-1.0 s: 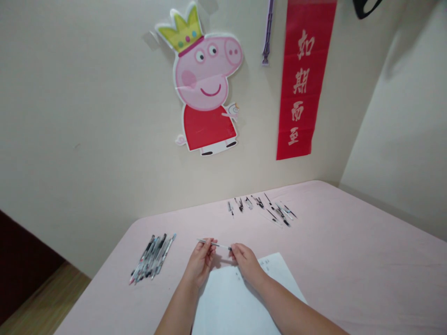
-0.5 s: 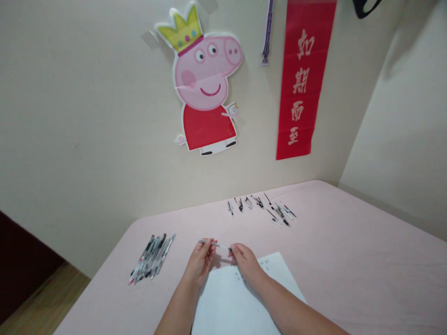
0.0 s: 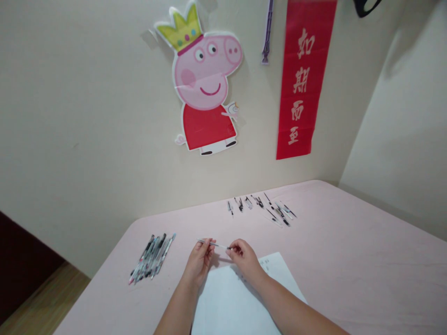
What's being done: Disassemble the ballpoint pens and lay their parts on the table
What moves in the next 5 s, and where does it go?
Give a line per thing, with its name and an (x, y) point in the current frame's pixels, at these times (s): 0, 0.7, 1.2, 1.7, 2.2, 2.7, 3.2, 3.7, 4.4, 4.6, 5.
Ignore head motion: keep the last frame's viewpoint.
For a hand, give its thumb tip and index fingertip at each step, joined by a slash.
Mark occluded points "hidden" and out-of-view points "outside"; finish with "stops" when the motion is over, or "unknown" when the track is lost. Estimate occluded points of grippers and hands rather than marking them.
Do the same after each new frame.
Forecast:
clear pen barrel: (214, 245) (213, 244) (212, 245) (210, 242) (208, 244) (213, 246) (186, 253) (214, 246) (224, 248) (225, 244) (262, 228)
black ink refill: (212, 244) (211, 243) (209, 243) (206, 241) (205, 243) (211, 244) (225, 232) (230, 237) stops
left hand: (210, 239)/(210, 240) (215, 241)/(213, 242) (218, 245)/(216, 242) (214, 241)/(212, 241) (212, 242)/(211, 241) (217, 244)/(217, 244) (189, 241)/(191, 241) (222, 245)/(224, 247) (228, 249)/(231, 254) (229, 250)/(227, 257) (232, 264)/(231, 269)
right hand: (228, 249)/(230, 252) (230, 250)/(231, 253) (231, 245)/(229, 256) (232, 248)/(232, 250) (238, 252)/(234, 253) (230, 252)/(228, 252) (244, 239)/(242, 241) (246, 241)/(242, 237) (232, 254)/(230, 255) (239, 253)/(234, 254) (237, 253)/(233, 241)

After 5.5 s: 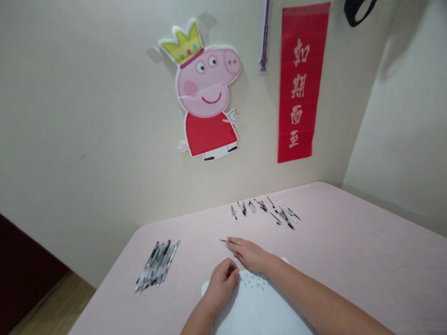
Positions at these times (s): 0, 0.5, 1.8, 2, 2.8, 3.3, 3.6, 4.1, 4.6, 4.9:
black ink refill: (228, 242) (226, 241) (262, 222) stops
right hand: (237, 254)/(224, 244) (232, 250)/(220, 244) (262, 230)/(255, 222) (262, 230)/(255, 223) (274, 222)/(274, 226) (277, 222)/(277, 225) (271, 223)/(270, 223) (238, 263)/(234, 271) (239, 266)/(233, 270) (239, 262)/(232, 266)

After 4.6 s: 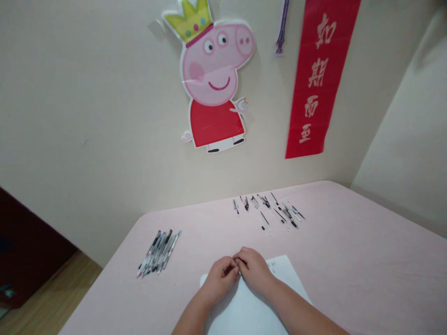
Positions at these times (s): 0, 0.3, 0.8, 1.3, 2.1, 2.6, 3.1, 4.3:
white and light-blue pen: (172, 248) (172, 248) (172, 248) (173, 246) (185, 248) (225, 250) (221, 258) (214, 265)
clear pen cap with blue clip: hidden hidden hidden hidden hidden (238, 247) (235, 255) (236, 258)
right hand: (239, 260)/(232, 264) (238, 257)/(231, 260) (239, 257)/(232, 258) (239, 257)/(232, 259) (239, 257)/(232, 259) (240, 246)/(236, 241) (237, 257)/(232, 256) (236, 260)/(231, 259)

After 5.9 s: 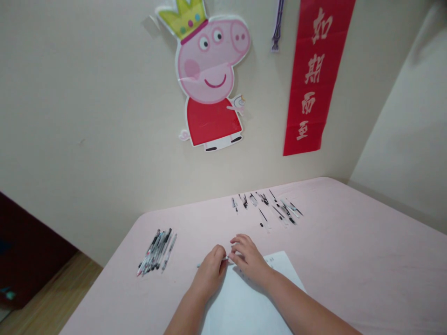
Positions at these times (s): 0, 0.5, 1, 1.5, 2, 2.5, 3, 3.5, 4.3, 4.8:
white and light-blue pen: (214, 261) (215, 260) (216, 259) (216, 259) (216, 259) (216, 258) (215, 256) (213, 255) (216, 256) (197, 249)
left hand: (223, 261)/(228, 261) (228, 260)/(232, 261) (225, 258)/(229, 262) (224, 259)/(228, 262) (223, 260)/(228, 263) (224, 259)/(228, 261) (221, 257)/(224, 258) (219, 255)/(222, 258) (222, 258)/(227, 258) (201, 251)/(206, 249)
right hand: (231, 255)/(230, 256) (232, 257)/(231, 259) (235, 255)/(232, 257) (236, 255)/(232, 255) (236, 255)/(232, 255) (236, 254)/(233, 255) (237, 252)/(234, 252) (242, 248)/(238, 248) (236, 254)/(231, 254) (245, 244)/(240, 245)

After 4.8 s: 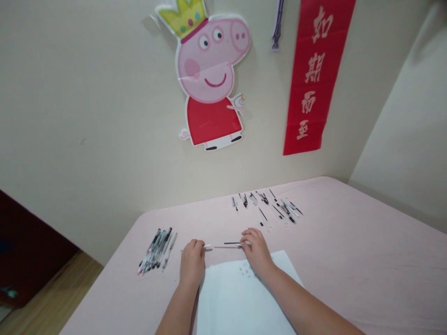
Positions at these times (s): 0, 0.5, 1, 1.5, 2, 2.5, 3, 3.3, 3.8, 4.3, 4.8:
white and light-blue pen: (197, 248) (213, 256) (218, 255) (234, 252) (234, 248) (232, 242) (243, 226) (249, 218) (247, 219) (250, 223) (250, 223)
dark ink refill: (232, 243) (236, 240) (237, 241) (237, 241) (235, 242) hidden hidden hidden hidden (256, 225) (256, 225)
left hand: (201, 250)/(206, 248) (220, 255)/(226, 252) (224, 258)/(233, 252) (226, 259)/(234, 249) (223, 256)/(229, 247) (222, 253)/(226, 245) (220, 256)/(225, 245) (221, 255)/(225, 245) (221, 255)/(225, 245) (219, 255)/(226, 249) (218, 257)/(226, 251)
right hand: (245, 243)/(240, 244) (249, 241)/(243, 240) (236, 254)/(232, 256) (249, 253)/(245, 253) (238, 254)/(231, 242) (236, 245)/(227, 237) unknown

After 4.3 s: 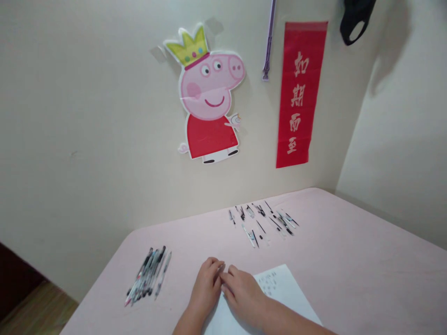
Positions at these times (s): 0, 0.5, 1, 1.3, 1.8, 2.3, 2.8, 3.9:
translucent grey pen: (163, 274) (163, 274) (163, 274) (164, 273) (174, 274) (207, 267) (218, 272) (219, 275)
left hand: (220, 275)/(227, 267) (219, 276)/(227, 270) (217, 274)/(223, 267) (180, 265)/(181, 259) (177, 268)/(176, 262) (211, 266)/(215, 263) (223, 277)/(227, 272) (225, 276)/(224, 280)
right hand: (226, 288)/(222, 284) (231, 286)/(222, 286) (231, 286)/(222, 286) (232, 287)/(223, 288) (232, 287)/(222, 289) (231, 271)/(227, 264) (231, 266)/(235, 277) (233, 269)/(236, 275)

